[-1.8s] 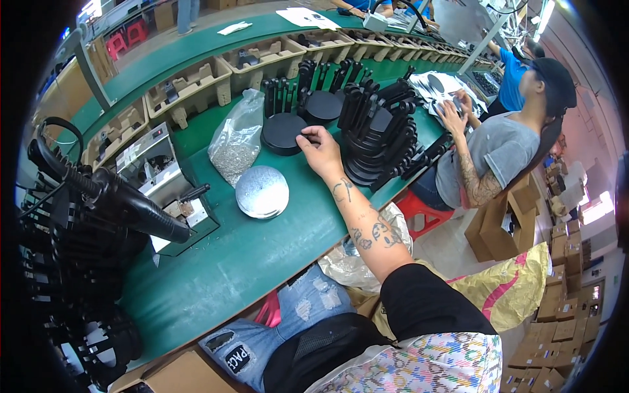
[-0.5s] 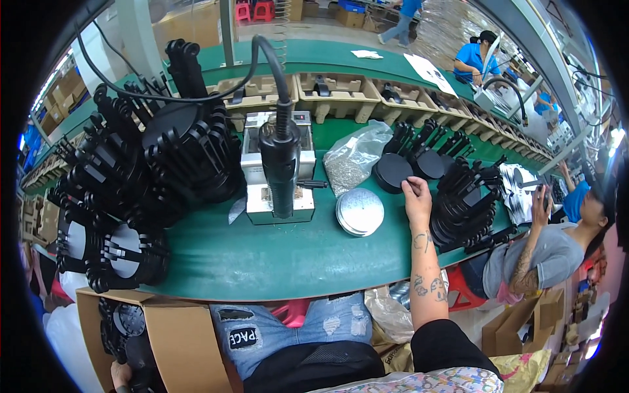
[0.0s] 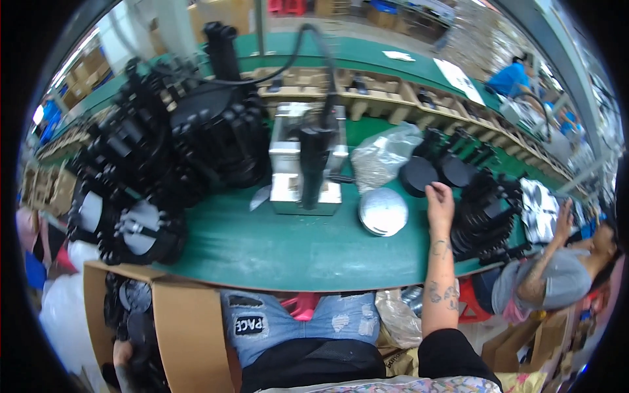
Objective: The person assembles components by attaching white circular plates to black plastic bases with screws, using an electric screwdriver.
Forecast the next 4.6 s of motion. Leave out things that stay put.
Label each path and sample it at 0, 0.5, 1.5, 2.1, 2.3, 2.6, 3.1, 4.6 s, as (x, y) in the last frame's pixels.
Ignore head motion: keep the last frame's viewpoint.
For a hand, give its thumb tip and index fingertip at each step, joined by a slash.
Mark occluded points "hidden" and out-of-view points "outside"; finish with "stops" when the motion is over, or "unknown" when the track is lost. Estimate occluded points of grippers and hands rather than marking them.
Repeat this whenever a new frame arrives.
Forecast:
black round plastic base: hidden hidden (339, 362) (344, 344) (372, 300) (367, 266) (362, 268) (362, 268)
black round plastic base: hidden hidden (317, 360) (318, 366) (326, 356) (312, 326) (271, 286) (364, 268)
black round plastic base: hidden hidden hidden hidden (354, 350) (341, 319) (297, 266) (309, 265)
black round plastic base: hidden (125, 364) (267, 367) (267, 362) (274, 369) (271, 359) (251, 332) (282, 339)
left hand: (126, 334)/(126, 333) (117, 347)/(115, 352) (309, 345)/(324, 343) (306, 345)/(328, 334) (312, 350)/(326, 338) (298, 327)/(310, 312) (258, 297)/(262, 306) (248, 306)/(267, 305)
right hand: (426, 187)/(431, 184) (438, 186)/(441, 181) (351, 365)/(320, 321) (357, 337)/(355, 320) (377, 307)/(385, 291) (367, 289)/(378, 277) (306, 295)/(309, 268) (280, 341)/(274, 302)

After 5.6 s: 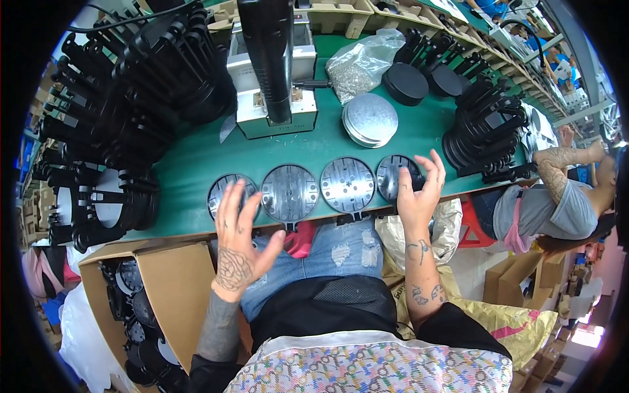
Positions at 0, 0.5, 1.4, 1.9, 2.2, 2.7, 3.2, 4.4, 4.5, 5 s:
white circular metal plate: (371, 118) (368, 118) (395, 179) (396, 177) (391, 182) stops
white circular metal plate: hidden hidden (365, 117) (365, 117) (367, 115) (380, 156) (354, 180) (350, 183) stops
left hand: (279, 233)/(262, 197) (397, 221)/(396, 186) (390, 220)/(385, 169) (388, 220)/(382, 172) (357, 223)/(337, 175) (365, 221)/(338, 166) (364, 226)/(346, 179) (339, 230)/(345, 176) (338, 229)/(345, 177) (346, 229)/(343, 182)
right hand: (403, 169)/(414, 157) (366, 151)/(368, 126) (404, 192)/(408, 175) (398, 174)/(403, 158) (364, 142)/(366, 122) (404, 150)/(400, 152) (374, 193)/(379, 177) (347, 227)/(357, 201) (345, 230)/(354, 204) (357, 220)/(353, 201)

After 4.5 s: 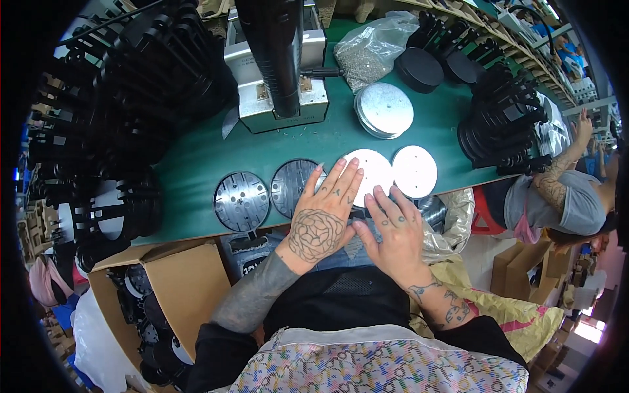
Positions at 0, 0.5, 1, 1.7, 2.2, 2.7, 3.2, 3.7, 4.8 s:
white circular metal plate: (386, 108) (386, 108) (386, 108) (366, 142) (302, 190) stops
white circular metal plate: hidden hidden hidden (385, 109) (385, 109) (385, 109) (383, 113) (254, 187) (246, 199)
left hand: (354, 224)/(361, 170) (361, 223)/(358, 174) (360, 225)/(349, 176) (316, 231)/(281, 182) (318, 232)/(291, 187) (318, 230)/(291, 185) (263, 237)/(223, 201) (271, 237)/(219, 192) (268, 235)/(235, 202)
right hand: (361, 225)/(371, 198) (374, 215)/(369, 195) (384, 141)/(391, 112) (387, 150)/(381, 143) (329, 209)/(322, 179) (328, 208)/(320, 178) (394, 140)/(393, 126) (270, 181)/(273, 167) (274, 193)/(268, 172)

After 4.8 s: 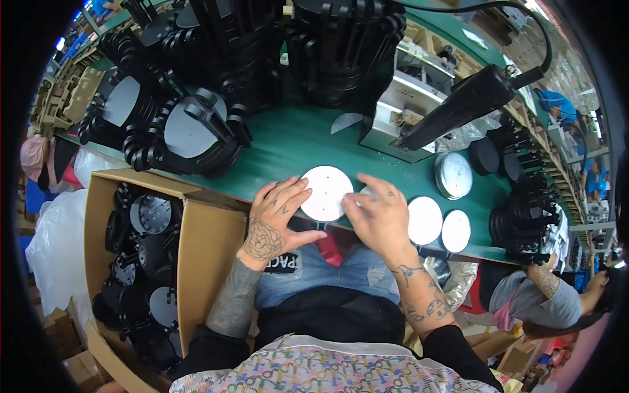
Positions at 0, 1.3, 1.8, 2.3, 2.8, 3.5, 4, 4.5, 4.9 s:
black electric screwdriver: (460, 106) (451, 182) (468, 163) (484, 159) (492, 213) (482, 105) (395, 165) (422, 174) (417, 177)
left hand: (323, 234)/(312, 191) (325, 233)/(317, 191) (324, 233)/(315, 192) (325, 234)/(316, 193) (322, 235)/(312, 193) (326, 236)/(317, 194) (328, 235)/(318, 194) (330, 213)/(329, 200) (332, 215)/(324, 190)
right hand: (356, 201)/(360, 181) (411, 175)/(452, 141) (425, 153)/(460, 129) (450, 147)/(485, 123) (464, 201)/(494, 187) (443, 88)/(473, 87) (344, 164)/(375, 134) (367, 170)/(401, 123) (359, 174)/(395, 127)

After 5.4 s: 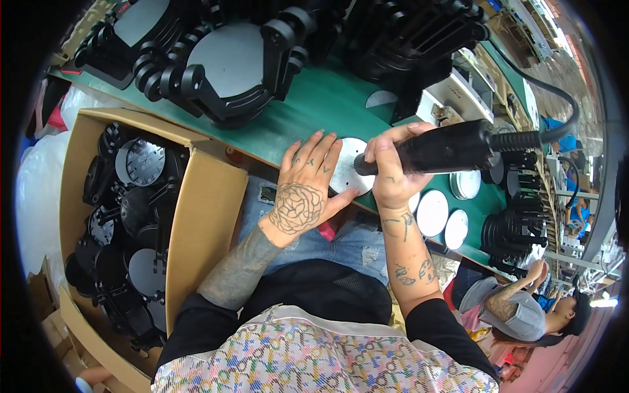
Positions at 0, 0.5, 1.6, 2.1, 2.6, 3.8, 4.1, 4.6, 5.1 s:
black electric screwdriver: (434, 149) (527, 126) (542, 249) (547, 244) (553, 183) stops
black round plastic base: hidden hidden hidden hidden hidden (403, 268) (434, 269) (499, 166) (498, 161)
black round plastic base: hidden hidden hidden hidden hidden (395, 266) (421, 266) (488, 162) hidden
black round plastic base: hidden hidden hidden hidden hidden (395, 266) (421, 266) (488, 162) hidden
black round plastic base: hidden hidden (332, 163) hidden hidden (395, 266) (421, 266) (488, 162) hidden
white circular metal plate: (456, 230) (456, 230) (456, 230) (456, 230) (445, 222) hidden hidden hidden hidden
white circular metal plate: (350, 166) (350, 166) (344, 164) (398, 193) (392, 202) hidden hidden hidden hidden
left hand: (353, 192)/(339, 143) (344, 190)/(331, 141) (328, 189)/(332, 136) (387, 213)/(395, 169) (380, 228)/(396, 177) (399, 255)/(394, 234) (424, 269)/(424, 237) (327, 233)/(326, 225) (286, 239)/(282, 232)
right hand: (374, 140)/(410, 121) (487, 96)/(509, 99) (479, 213)/(497, 210) (461, 215)/(488, 201) (421, 243)/(443, 207) (383, 279)/(405, 243) (428, 265)/(430, 248) (508, 174)/(499, 173) (496, 168)/(491, 183)

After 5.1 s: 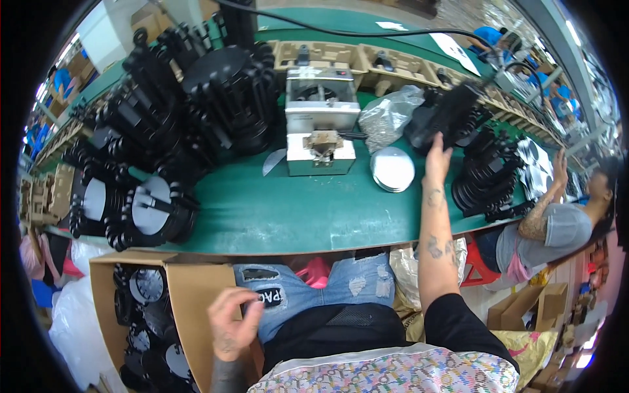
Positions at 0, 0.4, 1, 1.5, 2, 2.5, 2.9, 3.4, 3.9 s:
bunch of black plastic bases: hidden hidden hidden (182, 338) (178, 337) (156, 325) (157, 317) stops
left hand: (252, 302)/(246, 298) (168, 332)/(141, 325) (203, 354)/(175, 335) (196, 344)/(170, 333) (197, 341)/(166, 332) (163, 327)/(153, 324) (157, 311)/(138, 308) (163, 317)/(151, 309) (166, 320)/(159, 321)
right hand: (440, 134)/(450, 149) (445, 187)/(449, 175) (443, 170)/(447, 166) (440, 170)/(445, 165) (438, 170)/(443, 166) (437, 171)/(442, 169) (433, 172)/(438, 167) stops

